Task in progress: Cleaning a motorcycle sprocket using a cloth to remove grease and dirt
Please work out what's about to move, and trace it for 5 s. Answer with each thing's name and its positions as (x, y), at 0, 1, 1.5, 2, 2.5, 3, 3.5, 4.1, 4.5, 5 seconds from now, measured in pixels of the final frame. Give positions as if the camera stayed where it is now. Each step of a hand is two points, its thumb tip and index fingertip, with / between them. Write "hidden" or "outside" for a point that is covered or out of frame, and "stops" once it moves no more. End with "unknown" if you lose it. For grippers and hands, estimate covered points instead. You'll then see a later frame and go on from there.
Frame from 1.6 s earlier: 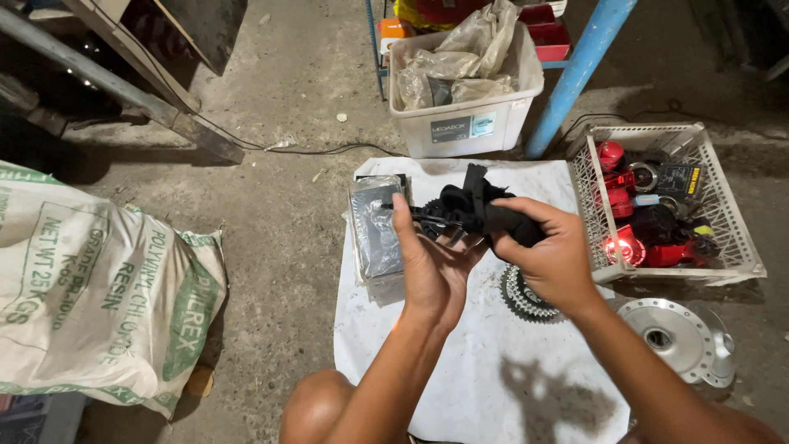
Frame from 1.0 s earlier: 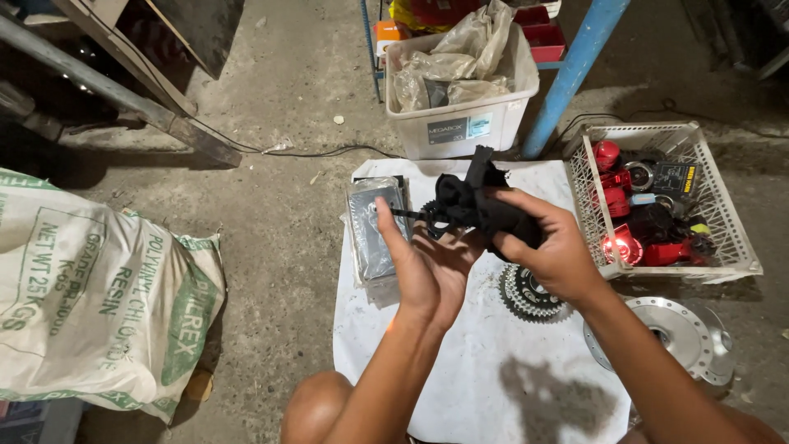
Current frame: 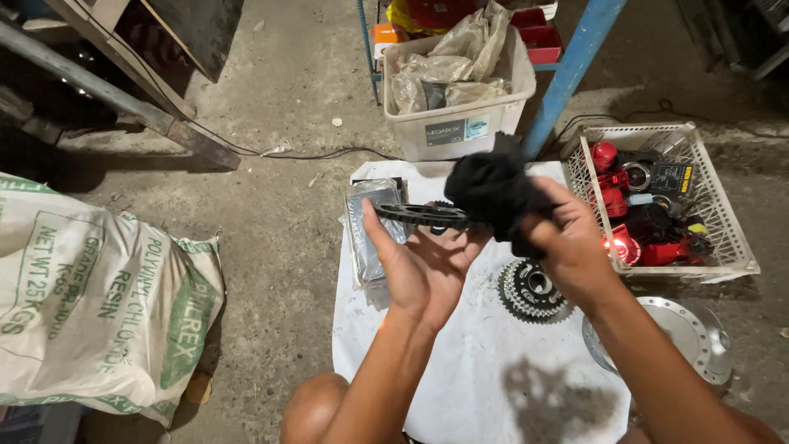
black metal sprocket: (430, 216) (430, 216) (434, 221) (434, 215) (443, 221) (436, 218) (447, 223) (440, 223) (450, 225) (449, 223)
black cloth: (499, 195) (527, 181) (498, 210) (529, 182) (506, 208) (504, 207) (505, 219) (501, 212) (508, 215) (513, 215)
left hand: (357, 201)/(439, 191) (350, 201)/(455, 182) (361, 207)/(462, 192) (361, 217)/(459, 186) (363, 203)/(465, 190) (361, 210)/(459, 189) (375, 198)/(461, 207) (381, 206)/(467, 197) (392, 202)/(478, 207) (387, 199)/(482, 205)
right hand: (514, 217)/(512, 184) (537, 209)/(538, 173) (505, 245)/(516, 211) (545, 197)/(544, 163) (512, 239)/(508, 209) (498, 241)/(496, 192) (514, 247)/(511, 219) (502, 247)/(498, 210) (519, 242)/(513, 208) (505, 249)/(505, 221)

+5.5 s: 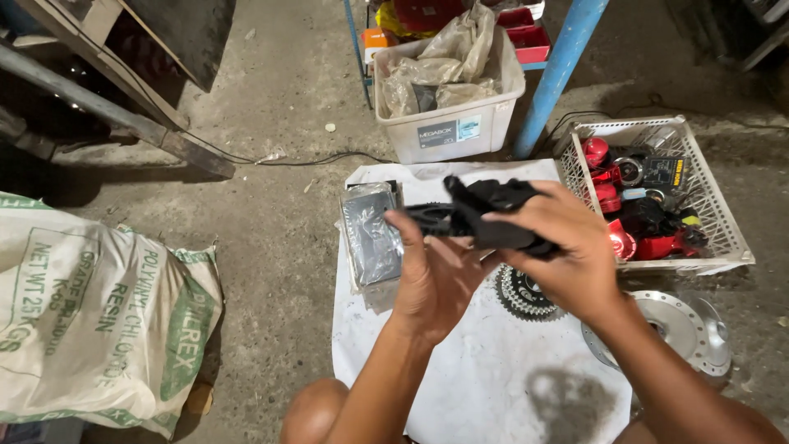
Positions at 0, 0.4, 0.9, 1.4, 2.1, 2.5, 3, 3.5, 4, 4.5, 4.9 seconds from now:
black cloth: (499, 216) (497, 213) (511, 215) (500, 214) (497, 214) (498, 208) (510, 202) (512, 209) (519, 200) (514, 214) (514, 208)
left hand: (391, 214)/(488, 196) (427, 212)/(490, 196) (461, 233)/(489, 195) (411, 211)/(494, 200) (405, 199)/(499, 221) (416, 209)/(489, 194) (390, 207)/(486, 195) (413, 207)/(499, 197) (369, 210)/(497, 190) (393, 213)/(499, 203) (398, 208)/(506, 203)
right hand: (489, 239)/(489, 218) (495, 234)/(496, 209) (526, 235)/(511, 216) (499, 245)/(495, 217) (511, 248)/(496, 216) (507, 241)/(491, 207) (509, 231)/(502, 188) (527, 223)/(517, 209) (528, 220)/(524, 186) (522, 249)/(514, 221) (523, 230)/(525, 222)

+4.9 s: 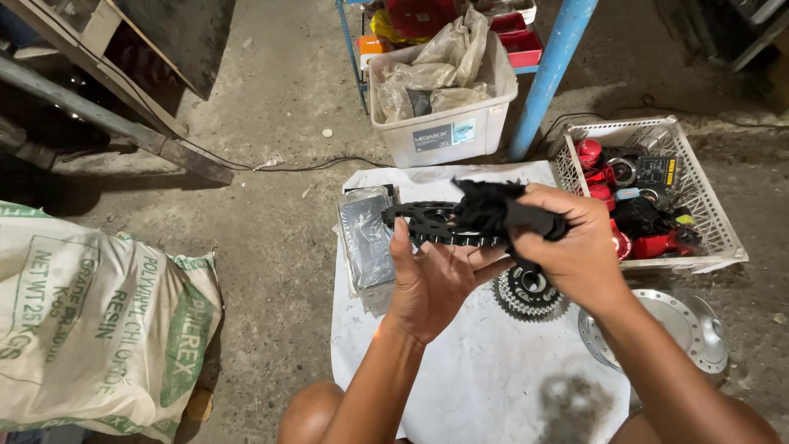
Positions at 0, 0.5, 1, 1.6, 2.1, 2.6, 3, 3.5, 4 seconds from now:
black metal sprocket: (444, 223) (438, 222) (440, 218) (438, 218) (446, 225) (443, 225) (427, 222) (444, 221) (420, 214)
black cloth: (504, 211) (503, 213) (499, 208) (500, 210) (511, 227) (516, 233) (496, 221) (498, 222) (482, 218)
left hand: (389, 214)/(496, 207) (368, 216)/(491, 208) (358, 212)/(474, 226) (358, 220)/(487, 217) (379, 221)/(493, 202) (373, 221)/(456, 198) (351, 214)/(448, 189) (413, 220)/(420, 188) (400, 222)/(401, 185)
right hand: (514, 233)/(515, 225) (508, 241)/(499, 213) (496, 238)/(487, 202) (504, 233)/(486, 203) (520, 257)/(493, 221) (512, 265)/(493, 240) (484, 281)/(480, 201) (483, 238)/(479, 224) (519, 224)/(479, 207)

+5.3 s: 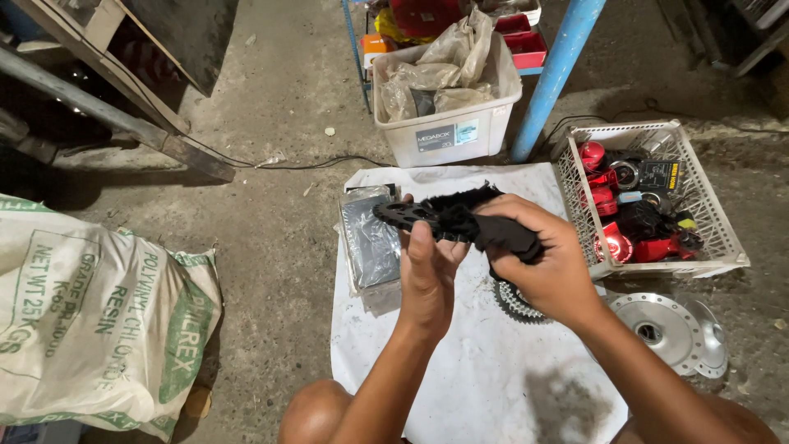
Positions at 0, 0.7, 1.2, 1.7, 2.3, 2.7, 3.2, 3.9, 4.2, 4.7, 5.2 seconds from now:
black metal sprocket: (432, 222) (431, 224) (451, 226) (426, 220) stops
black cloth: (485, 223) (487, 224) (530, 203) (486, 213) (494, 221) (493, 213) (483, 214) (483, 222) stops
left hand: (419, 225)/(413, 194) (429, 237)/(414, 206) (429, 228)/(427, 194) (398, 225)/(439, 187) (414, 225)/(420, 192) (386, 215)/(416, 187) (405, 233)/(414, 206) (404, 227)/(415, 194) (419, 234)/(409, 199) (374, 220)/(425, 198) (391, 219)/(427, 188)
right hand: (486, 246)/(475, 223) (496, 252)/(478, 222) (550, 193)/(541, 187) (485, 238)/(470, 197) (499, 241)/(490, 222) (501, 230)/(487, 194) (482, 238)/(469, 209) (480, 246)/(469, 222) (506, 233)/(497, 220) (483, 243)/(478, 203) (483, 253)/(479, 228)

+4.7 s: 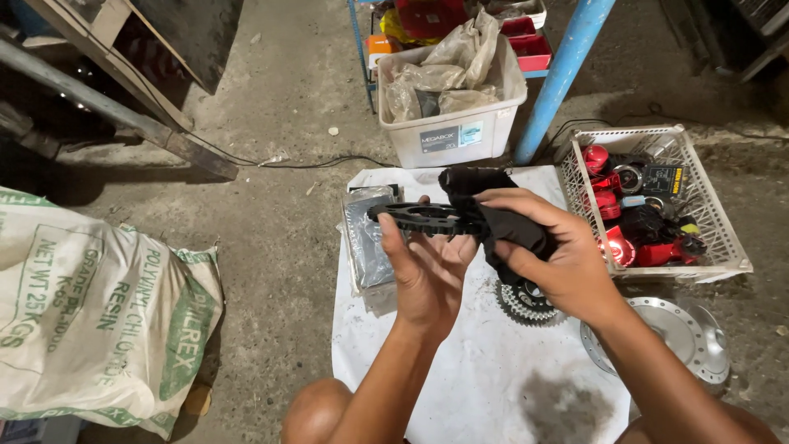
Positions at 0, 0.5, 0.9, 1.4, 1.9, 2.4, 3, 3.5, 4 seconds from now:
left hand: (380, 220)/(430, 200) (397, 220)/(432, 189) (404, 221)/(431, 188) (374, 221)/(439, 199) (381, 217)/(455, 202) (390, 217)/(445, 202) (370, 210)/(451, 192) (388, 211)/(446, 196) (369, 207)/(451, 198)
right hand: (489, 245)/(484, 205) (488, 255)/(485, 230) (496, 248)/(487, 231) (507, 232)/(495, 196) (485, 249)/(480, 223) (502, 240)/(490, 224) (481, 248)/(470, 218) (494, 246)/(479, 233) (493, 241)/(474, 208)

